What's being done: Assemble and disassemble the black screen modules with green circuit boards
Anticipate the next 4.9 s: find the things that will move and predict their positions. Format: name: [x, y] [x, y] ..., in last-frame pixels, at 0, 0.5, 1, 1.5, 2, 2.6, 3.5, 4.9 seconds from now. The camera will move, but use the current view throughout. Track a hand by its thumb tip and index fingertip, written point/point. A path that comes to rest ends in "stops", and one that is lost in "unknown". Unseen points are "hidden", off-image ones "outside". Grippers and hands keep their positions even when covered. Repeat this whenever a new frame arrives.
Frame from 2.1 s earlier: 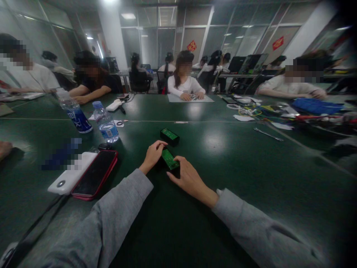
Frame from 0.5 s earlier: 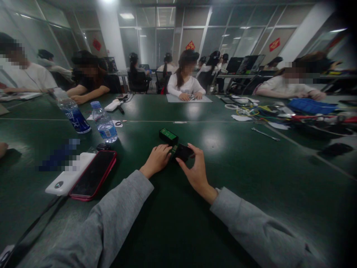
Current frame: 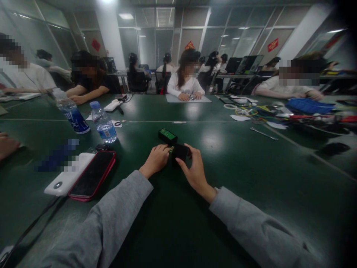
black plastic module casing: [181, 152] [178, 152] [172, 157] [171, 158] [171, 158] [173, 158] [179, 154] [188, 150]
green circuit board with small screen: [171, 150] [169, 148] hidden hidden hidden hidden [171, 160] [176, 159]
right hand: [178, 158]/[184, 145] [177, 159]/[184, 141] [174, 165]/[174, 147] [174, 164]/[172, 149] [174, 164]/[173, 150] [173, 164]/[172, 152] [181, 158]/[180, 148] [189, 150]/[193, 141]

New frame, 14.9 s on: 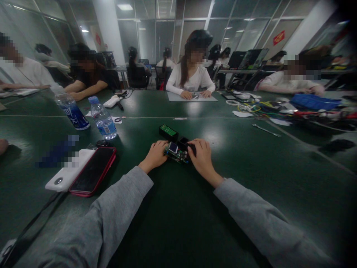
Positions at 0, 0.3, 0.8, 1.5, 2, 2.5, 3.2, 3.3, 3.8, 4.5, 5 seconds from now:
black plastic module casing: [187, 145] [188, 145] [187, 145] [237, 154] [263, 157] [297, 162] stops
right hand: [190, 148]/[189, 144] [191, 148]/[189, 144] [191, 147]/[189, 142] [240, 157]/[242, 147] unknown

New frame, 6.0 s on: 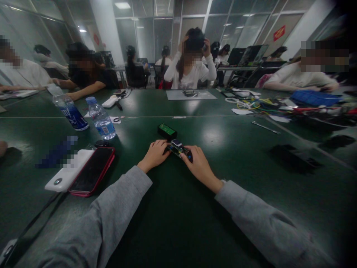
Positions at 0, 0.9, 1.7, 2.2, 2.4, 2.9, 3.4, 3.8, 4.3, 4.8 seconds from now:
green circuit board with small screen: [180, 150] [182, 149] [184, 149] [185, 149] [184, 149] [185, 149] [186, 148] [187, 147] stops
right hand: [183, 155]/[184, 148] [185, 152]/[185, 149] [187, 151]/[188, 146] [187, 150]/[189, 145] [191, 148]/[190, 145] [193, 147]/[190, 146] [196, 145]/[192, 147] [192, 147]/[193, 145] [188, 150]/[192, 144] [188, 151]/[192, 145]

